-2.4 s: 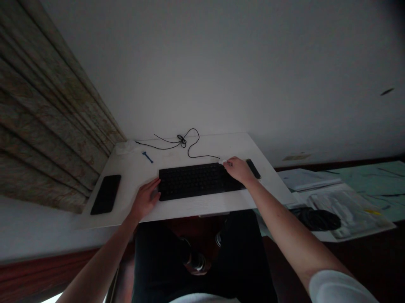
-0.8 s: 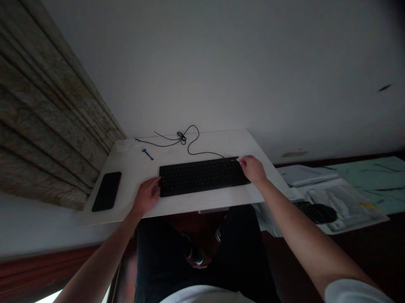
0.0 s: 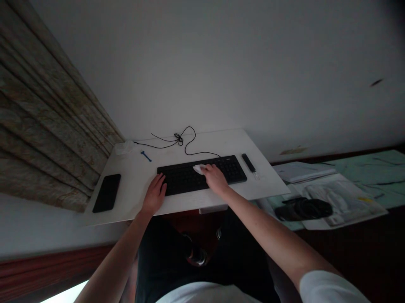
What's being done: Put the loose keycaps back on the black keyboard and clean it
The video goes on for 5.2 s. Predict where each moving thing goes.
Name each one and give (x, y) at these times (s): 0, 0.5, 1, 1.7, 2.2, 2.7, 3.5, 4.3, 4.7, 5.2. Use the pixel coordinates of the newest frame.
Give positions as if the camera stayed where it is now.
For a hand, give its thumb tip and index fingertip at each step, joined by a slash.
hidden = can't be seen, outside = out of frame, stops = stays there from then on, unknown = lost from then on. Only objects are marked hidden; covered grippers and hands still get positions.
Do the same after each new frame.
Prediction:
white cleaning wipe: (199, 169) (176, 173) (185, 173) (218, 168) (162, 181) (228, 169) (171, 181) (209, 178) (163, 188) (241, 178)
left hand: (164, 185)/(166, 177) (157, 185)/(161, 178) (155, 186)/(160, 178) (169, 192)/(160, 175) (154, 186)/(158, 180) (156, 185)/(158, 178) (155, 187)/(159, 180) (156, 185)/(159, 179) (156, 181)/(159, 173) (157, 181)/(160, 174)
right hand: (207, 174)/(200, 171) (183, 176)/(180, 177) (194, 178)/(186, 178) (220, 172)/(215, 172) (164, 189)/(159, 187) (232, 176)/(223, 175) (166, 193)/(166, 191) (211, 184)/(205, 184) (166, 196)/(161, 197) (244, 184)/(235, 182)

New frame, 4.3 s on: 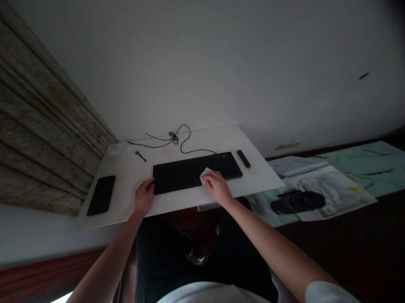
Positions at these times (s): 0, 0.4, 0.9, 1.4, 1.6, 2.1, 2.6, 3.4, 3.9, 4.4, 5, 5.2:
white cleaning wipe: (205, 175) (159, 187) (236, 174) (172, 188) (165, 189) (238, 175) (157, 188) (186, 178) (181, 187) (132, 166) (134, 153) (133, 152)
left hand: (152, 185)/(155, 178) (152, 180)/(155, 172) (153, 181)/(156, 173) (153, 181)/(156, 173) (152, 181)/(156, 173) (153, 181)/(156, 174) (149, 180)/(153, 174) (165, 182)/(165, 174) (177, 187)/(180, 186) (131, 166)/(132, 164) (145, 162)/(146, 158) (144, 159)/(145, 154)
right hand: (208, 181)/(201, 181) (162, 195)/(158, 196) (240, 180)/(231, 178) (178, 196)/(171, 195) (169, 201)/(164, 202) (240, 181)/(232, 182) (158, 198)/(156, 200) (191, 182)/(189, 182) (201, 191)/(196, 190) (254, 171)/(252, 169) (245, 162)/(246, 161) (244, 160)/(245, 159)

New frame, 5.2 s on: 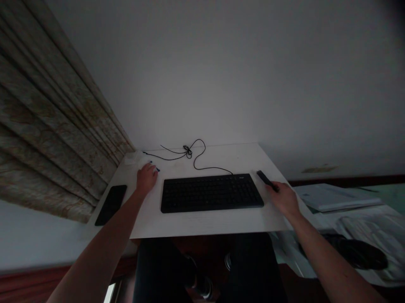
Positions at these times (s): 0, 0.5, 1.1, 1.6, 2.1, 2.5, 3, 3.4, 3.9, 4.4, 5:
black keyboard: (211, 193) (211, 193) (211, 193) (210, 193) (223, 193) (240, 182) (237, 180) stops
white cleaning wipe: (146, 164) (146, 165) (146, 165) (146, 165) (146, 165) (146, 165) (146, 165) (146, 165) (183, 174) (233, 150) (228, 143)
black-handled stick tool: (267, 181) (220, 170) (232, 151) (228, 151) stops
left hand: (156, 172)/(157, 167) (199, 185)/(201, 180) (165, 213)/(163, 200) (168, 196)/(164, 186) (181, 196)/(178, 183) (204, 184)/(200, 173) (208, 193)/(206, 181) (166, 180)/(167, 171) (180, 178)/(182, 176) (208, 200)/(206, 185) (210, 205)/(208, 188)
right hand: (266, 185)/(266, 184) (223, 174)/(222, 172) (234, 156)/(234, 153) (261, 181)/(258, 184) (272, 186)/(268, 186) (293, 176)/(286, 178) (278, 162)/(273, 166) (269, 187)/(268, 182) (213, 190)/(210, 182) (231, 149)/(233, 150) (232, 144)/(235, 144)

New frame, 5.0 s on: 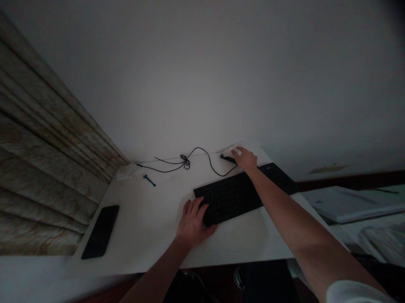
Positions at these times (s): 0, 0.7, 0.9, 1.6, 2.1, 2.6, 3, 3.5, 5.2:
black keyboard: (242, 193) (242, 193) (242, 193) (242, 193) (241, 193) (226, 198) (210, 205) (212, 204) (257, 154)
white cleaning wipe: (229, 151) (243, 167) (252, 153) (259, 167) (259, 167) (259, 167) (259, 167) (235, 154) hidden
left hand: (213, 226)/(210, 206) (209, 221)/(207, 207) (209, 220)/(207, 206) (210, 220)/(206, 203) (210, 215)/(204, 200) (191, 209)/(183, 195) (168, 216)/(164, 201) (169, 216)/(165, 200) (224, 210)/(214, 187)
right hand: (233, 151)/(237, 150) (246, 171)/(244, 172) (251, 149)/(251, 150) (246, 153)/(247, 150) (286, 175)/(282, 178) (268, 183)/(270, 194) (254, 173)/(260, 166) (236, 159)/(242, 146) (273, 155)/(287, 131)

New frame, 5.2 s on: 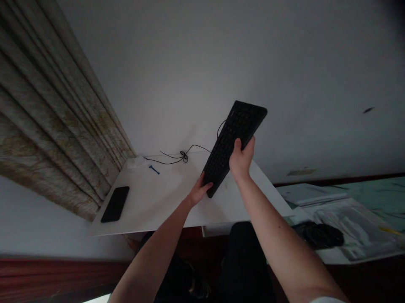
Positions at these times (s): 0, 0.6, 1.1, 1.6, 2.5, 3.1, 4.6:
black keyboard: (232, 143) (189, 173) (197, 186) (197, 182) (197, 184) (196, 178) (193, 186)
left hand: (212, 184)/(206, 172) (156, 152)/(161, 155) (164, 179)/(166, 181) (160, 175)/(159, 175) unknown
right hand: (238, 141)/(247, 129) (179, 185)/(169, 168) (183, 204)/(181, 191) (201, 193)/(198, 183) (196, 193)/(195, 184) (201, 189)/(197, 179) (184, 180)/(190, 167)

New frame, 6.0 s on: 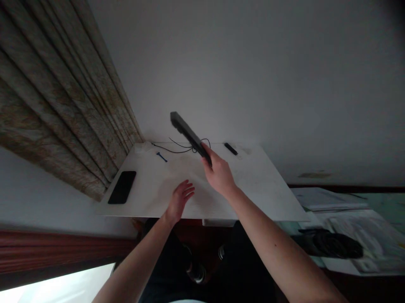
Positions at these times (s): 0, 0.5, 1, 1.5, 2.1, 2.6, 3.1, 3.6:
black keyboard: (201, 149) (225, 157) (202, 176) (207, 180) stops
small blue keycap puller: (161, 157) (161, 157) (161, 157) (161, 157) (161, 157) (161, 157) (164, 159) (180, 156)
left hand: (184, 183)/(188, 181) (174, 179)/(182, 176) (161, 169)/(164, 169) (169, 173)/(169, 170) (173, 179)/(171, 173) (166, 173)/(166, 170) (165, 159)/(165, 161) (180, 161)/(181, 161)
right hand: (203, 159)/(200, 144) (248, 155)/(240, 149) (246, 173)/(242, 176) (245, 176)/(243, 177) (246, 175)/(245, 178) (249, 176)/(247, 180) (249, 174)/(247, 179) (249, 175)/(249, 176)

